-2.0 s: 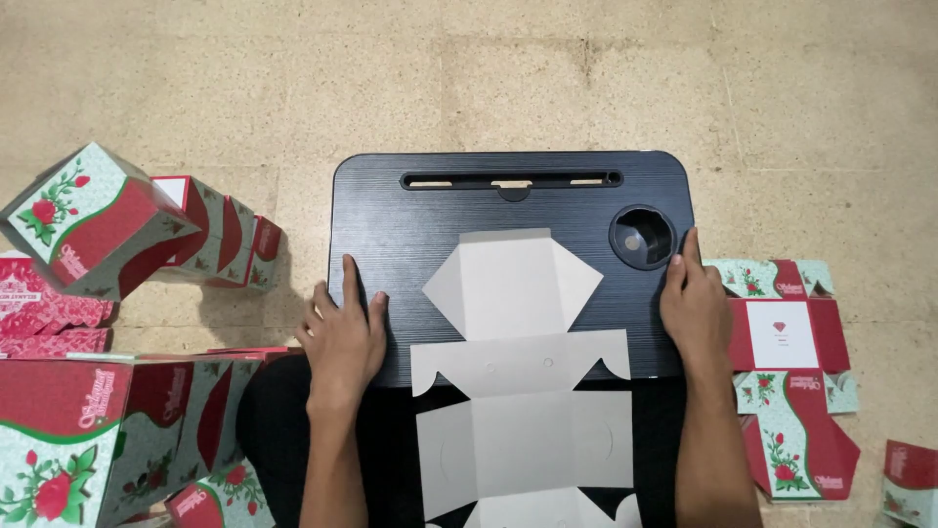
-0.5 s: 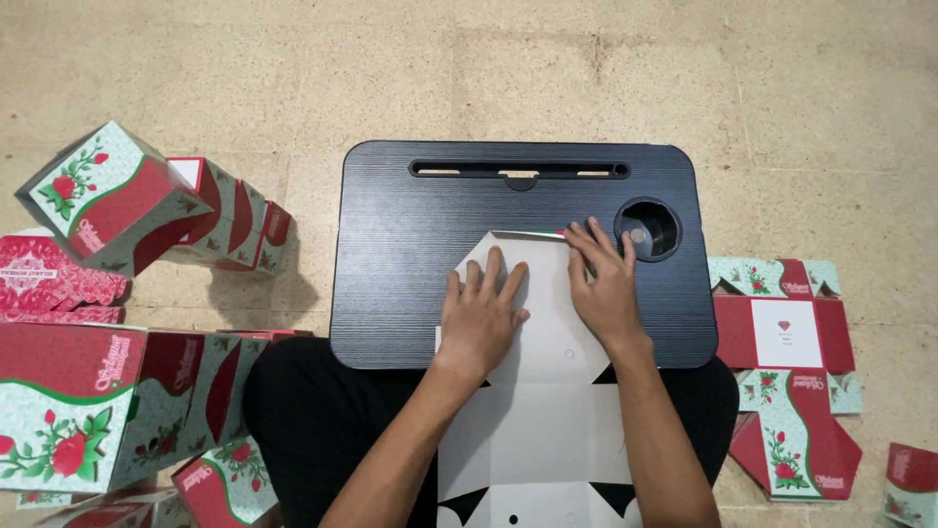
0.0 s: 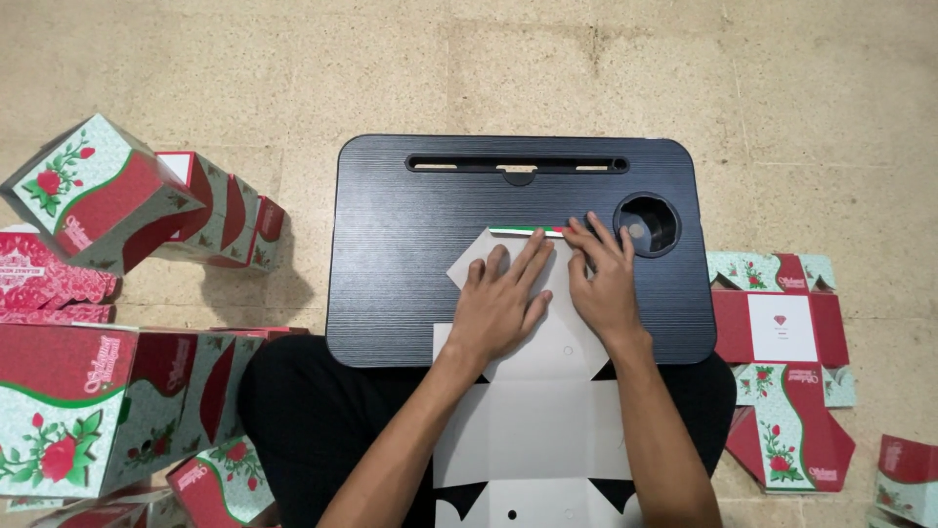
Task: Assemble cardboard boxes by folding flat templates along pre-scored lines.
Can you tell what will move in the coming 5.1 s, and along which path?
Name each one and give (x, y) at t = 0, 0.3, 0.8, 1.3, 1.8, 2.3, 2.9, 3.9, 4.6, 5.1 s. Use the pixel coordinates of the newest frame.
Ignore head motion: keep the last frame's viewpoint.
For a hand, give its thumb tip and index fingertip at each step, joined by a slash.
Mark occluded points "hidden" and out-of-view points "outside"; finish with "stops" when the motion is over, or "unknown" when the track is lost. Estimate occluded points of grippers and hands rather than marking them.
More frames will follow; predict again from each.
left hand: (547, 294)/(549, 245) (550, 297)/(555, 249) (550, 294)/(552, 249) (547, 294)/(554, 250) (549, 299)/(551, 257) (551, 297)/(544, 258) (545, 294)/(531, 247) (583, 291)/(574, 245) (554, 276)/(566, 241) (552, 277)/(567, 248)
right hand: (576, 254)/(559, 233) (579, 243)/(568, 231) (569, 230)/(579, 161) (547, 233)/(554, 147) (509, 236)/(505, 149) (459, 244)/(453, 156) (539, 237)/(550, 157) (600, 248)/(594, 217) (575, 276)/(577, 212) (567, 230)/(605, 170)

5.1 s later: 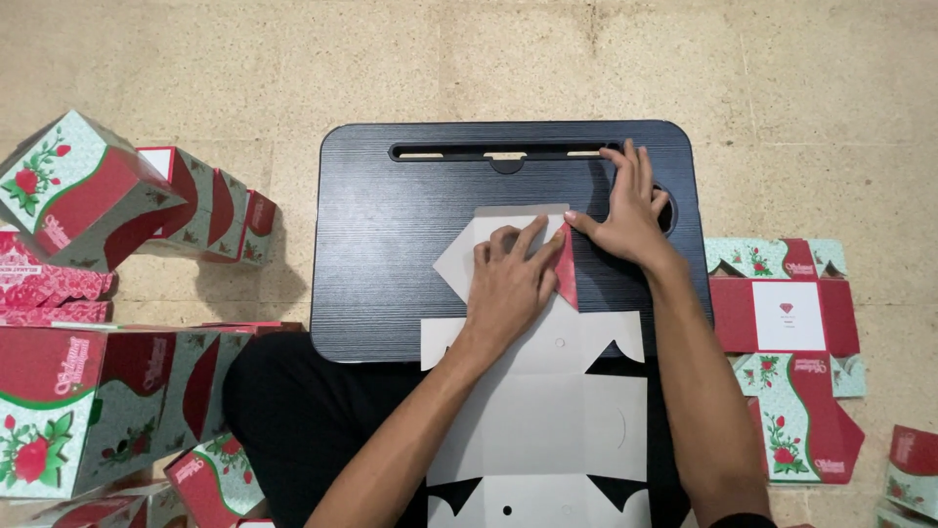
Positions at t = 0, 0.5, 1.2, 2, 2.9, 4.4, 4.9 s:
left hand: (547, 266)/(563, 237) (535, 264)/(561, 236) (546, 266)/(564, 239) (542, 264)/(558, 231) (541, 266)/(559, 233) (436, 297)/(427, 275) (468, 296)/(471, 266)
right hand: (563, 218)/(602, 155) (563, 261)/(591, 189) (566, 290)/(606, 212) (562, 226)/(598, 159) (569, 312)/(594, 231) (508, 312)/(484, 272) (502, 308)/(498, 253)

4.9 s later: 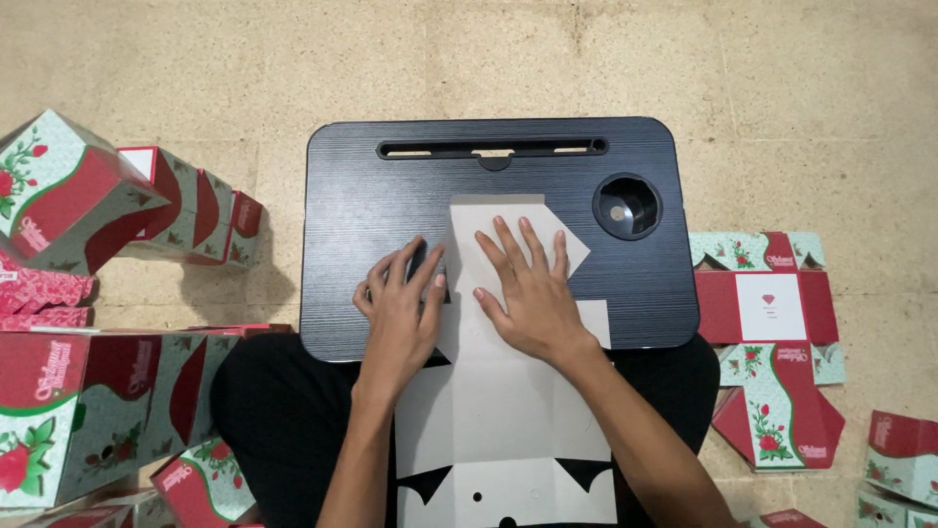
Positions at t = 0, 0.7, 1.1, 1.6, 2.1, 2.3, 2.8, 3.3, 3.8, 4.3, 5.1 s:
flat cardboard box template, white inside with red and green floral print: (501, 364) (504, 362) (502, 363) (506, 359) (507, 356) (504, 357) (503, 356) (502, 354) (501, 356) (500, 356) (498, 344)
left hand: (441, 279)/(444, 251) (476, 286)/(482, 261) (453, 260)/(467, 241) (460, 261)/(461, 232) (454, 238)/(461, 219) (459, 261)/(459, 225) (469, 301)/(462, 231) (463, 249)/(463, 226) (468, 269)/(463, 226) (468, 305)/(461, 222) (439, 257)/(411, 179)
right hand: (477, 292)/(472, 237) (495, 287)/(482, 253) (502, 280)/(482, 257) (502, 273)/(482, 248) (503, 272)/(483, 247) (503, 272)/(483, 247) (498, 274)/(479, 251) (498, 279)/(476, 262) (507, 280)/(475, 263) (526, 269)/(496, 247) (563, 225)/(576, 200)

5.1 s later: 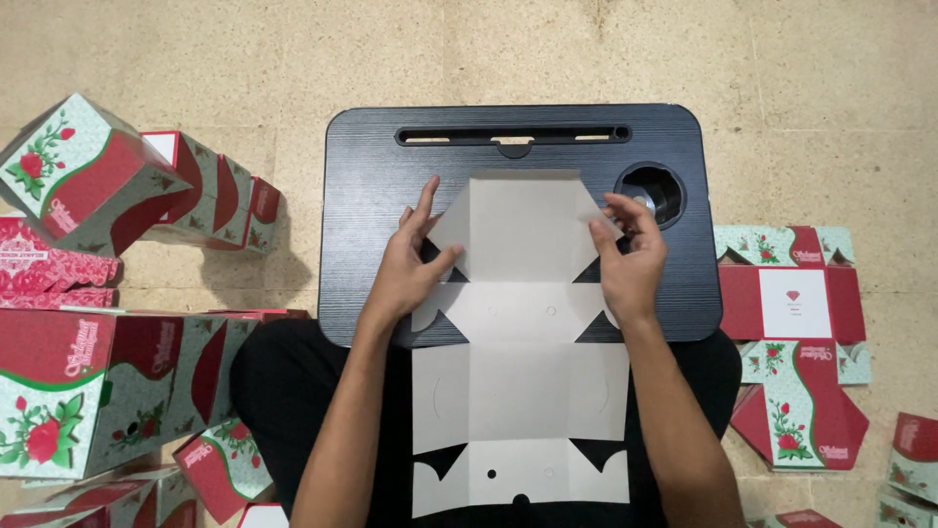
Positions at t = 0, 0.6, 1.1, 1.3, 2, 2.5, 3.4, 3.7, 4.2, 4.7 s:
left hand: (461, 253)/(434, 173) (454, 266)/(457, 253) (480, 277)/(483, 260) (498, 298)/(491, 259) (538, 319)/(549, 275) (542, 326)/(552, 280) stops
right hand: (590, 222)/(604, 196) (605, 246)/(603, 256) (603, 272)/(586, 291) (592, 285)/(573, 284) (590, 283)/(566, 289) (590, 231)/(576, 226) (547, 226)/(548, 157) (523, 225)/(520, 147) (468, 231)/(455, 157) (474, 232)/(469, 163)

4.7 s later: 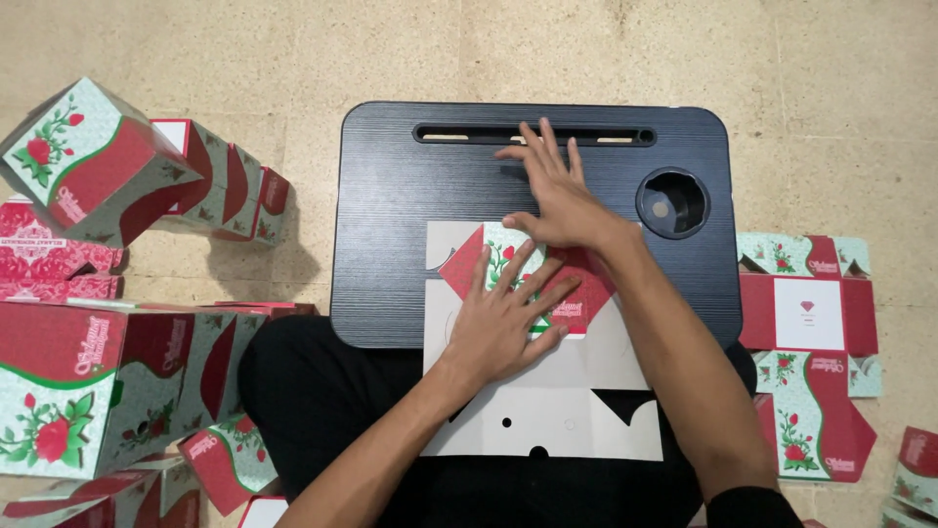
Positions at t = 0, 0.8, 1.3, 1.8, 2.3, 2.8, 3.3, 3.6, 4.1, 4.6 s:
flat cardboard box template, white inside with red and green floral print: (538, 336) (538, 335) (538, 336) (539, 340) (538, 341) (549, 328) (541, 293) stops
left hand: (568, 328)/(575, 281) (568, 330)/(579, 282) (571, 332)/(573, 288) (584, 366)/(568, 256) (574, 356)/(571, 254) (559, 196)/(571, 120) (582, 289)/(586, 250) (582, 285)/(589, 253) (563, 257)/(563, 215) (558, 261)/(564, 234)
right hand: (498, 228)/(497, 157) (561, 225)/(569, 148) (480, 224)/(476, 145) (580, 234)/(601, 163) (655, 260)/(661, 242) (645, 259)/(647, 244) (642, 256)/(660, 236) (650, 275)/(672, 233) (592, 290)/(592, 244) (579, 271)/(625, 185)

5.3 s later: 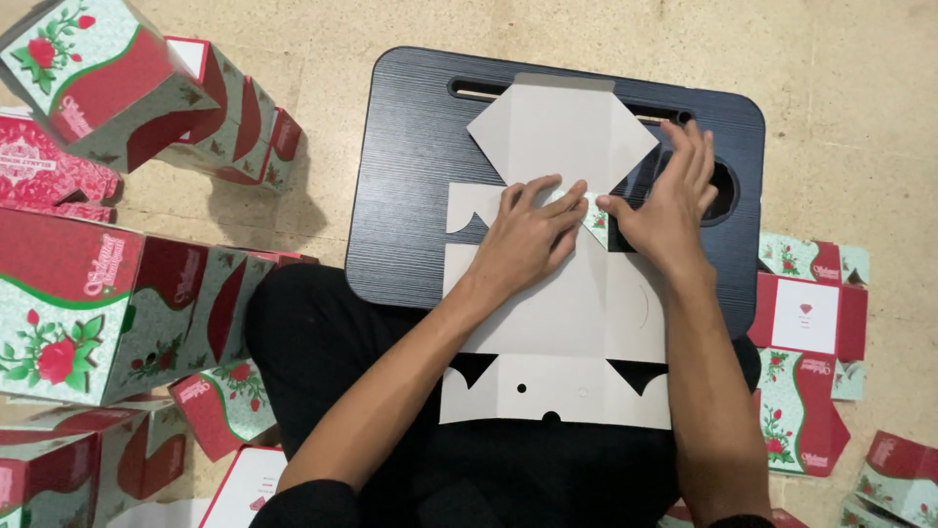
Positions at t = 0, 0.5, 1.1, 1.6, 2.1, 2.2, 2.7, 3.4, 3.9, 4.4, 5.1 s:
flat cardboard box template, white inside with red and green floral print: (557, 260) (558, 259) (560, 260) (564, 263) (563, 260) (567, 264) (588, 281) (586, 280) (582, 280) (578, 277) (578, 272)
left hand: (579, 229)/(586, 216) (581, 231)/(589, 220) (585, 227)/(592, 214) (594, 229)/(597, 218) (595, 230)/(600, 216) (598, 230)/(605, 214) (560, 192)/(599, 193) (499, 213)/(475, 179) (498, 243)/(484, 202) (494, 236)/(512, 190) (504, 222)/(500, 174)
right hand: (592, 200)/(664, 123) (594, 246)/(648, 166) (604, 214)/(661, 134) (609, 246)/(669, 159) (616, 202)/(663, 137) (600, 240)/(612, 185) (557, 283)/(562, 252) (584, 272)/(597, 218) (584, 270)/(595, 220) (581, 266)/(592, 218) (577, 267)/(585, 216)

